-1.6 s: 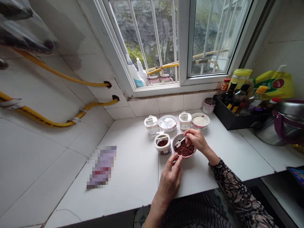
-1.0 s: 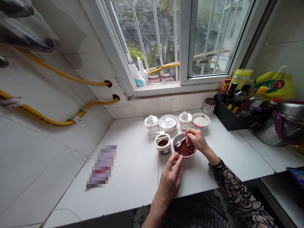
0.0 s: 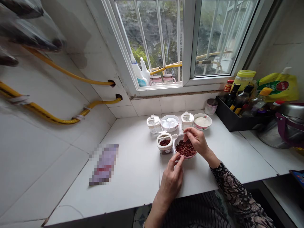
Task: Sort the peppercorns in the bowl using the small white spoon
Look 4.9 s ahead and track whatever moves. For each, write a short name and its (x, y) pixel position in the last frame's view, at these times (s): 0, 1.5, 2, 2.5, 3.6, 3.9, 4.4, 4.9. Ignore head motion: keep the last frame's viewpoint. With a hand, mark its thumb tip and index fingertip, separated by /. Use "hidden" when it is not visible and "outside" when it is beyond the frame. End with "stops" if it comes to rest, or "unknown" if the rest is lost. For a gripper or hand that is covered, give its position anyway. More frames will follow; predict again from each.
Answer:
small white plastic spoon: (180, 135) (184, 144) (178, 134) (187, 138) (185, 137) (176, 133) (182, 136) (185, 143)
right hand: (186, 132)/(183, 134) (188, 139)/(186, 140) (183, 132)/(182, 133) (187, 132)/(187, 136) (189, 129)/(189, 133) (183, 129)/(181, 132) (188, 131)/(187, 133) (186, 134)/(187, 140)

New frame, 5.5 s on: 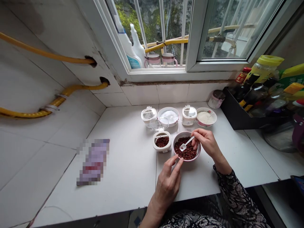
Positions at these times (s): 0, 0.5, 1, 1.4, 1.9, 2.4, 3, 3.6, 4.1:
small white plastic spoon: (188, 142) (179, 134) (185, 139) (182, 144) (185, 143) (184, 143) (185, 142) (184, 142) (170, 138)
right hand: (191, 132)/(191, 137) (188, 129)/(185, 131) (191, 133)/(188, 136) (186, 137)/(184, 142) (188, 136)/(186, 140) (188, 136)/(187, 140) (188, 135)/(187, 139) (188, 133)/(188, 137) (178, 139)/(173, 140)

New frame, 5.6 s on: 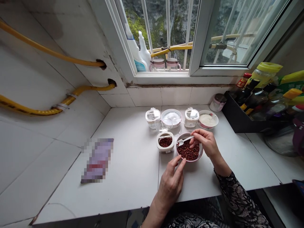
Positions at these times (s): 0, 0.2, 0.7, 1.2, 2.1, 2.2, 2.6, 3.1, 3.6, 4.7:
small white plastic spoon: (186, 140) (179, 135) (186, 136) (188, 143) (189, 141) (189, 141) (173, 139) (191, 139) (190, 143) (188, 139)
right hand: (191, 133)/(191, 135) (187, 132)/(184, 134) (194, 134)/(190, 135) (191, 137)/(191, 142) (195, 132)/(194, 136) (195, 132)/(194, 136) (180, 137)/(177, 138) (194, 134)/(192, 139) (193, 134)/(193, 139) (196, 130)/(195, 134)

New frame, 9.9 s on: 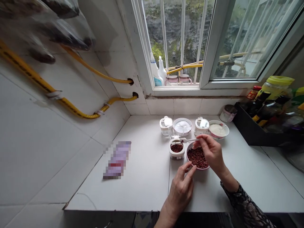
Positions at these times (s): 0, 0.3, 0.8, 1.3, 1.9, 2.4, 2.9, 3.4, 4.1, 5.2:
small white plastic spoon: (189, 140) (186, 144) (198, 153) (208, 158) (203, 162) (205, 157) (202, 157) (202, 153) (199, 156) (201, 147)
right hand: (200, 137)/(196, 138) (196, 144)/(191, 144) (202, 151)/(198, 155) (211, 154)/(207, 157) (207, 158)/(202, 161) (208, 154)/(205, 156) (205, 153)/(203, 155) (206, 149)/(205, 153) (205, 149)/(205, 155) (210, 142)/(212, 152)

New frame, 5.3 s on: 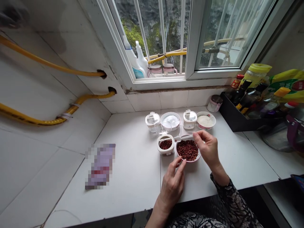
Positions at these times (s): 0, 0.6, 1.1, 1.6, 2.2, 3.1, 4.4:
small white plastic spoon: (184, 137) (192, 142) (191, 146) (192, 145) (190, 146) (189, 142) (190, 146)
right hand: (194, 133)/(194, 141) (200, 138)/(199, 144) (198, 139)/(199, 147) (198, 140)/(199, 148) (197, 140)/(198, 149) (198, 138)/(198, 146) (197, 141)/(198, 149)

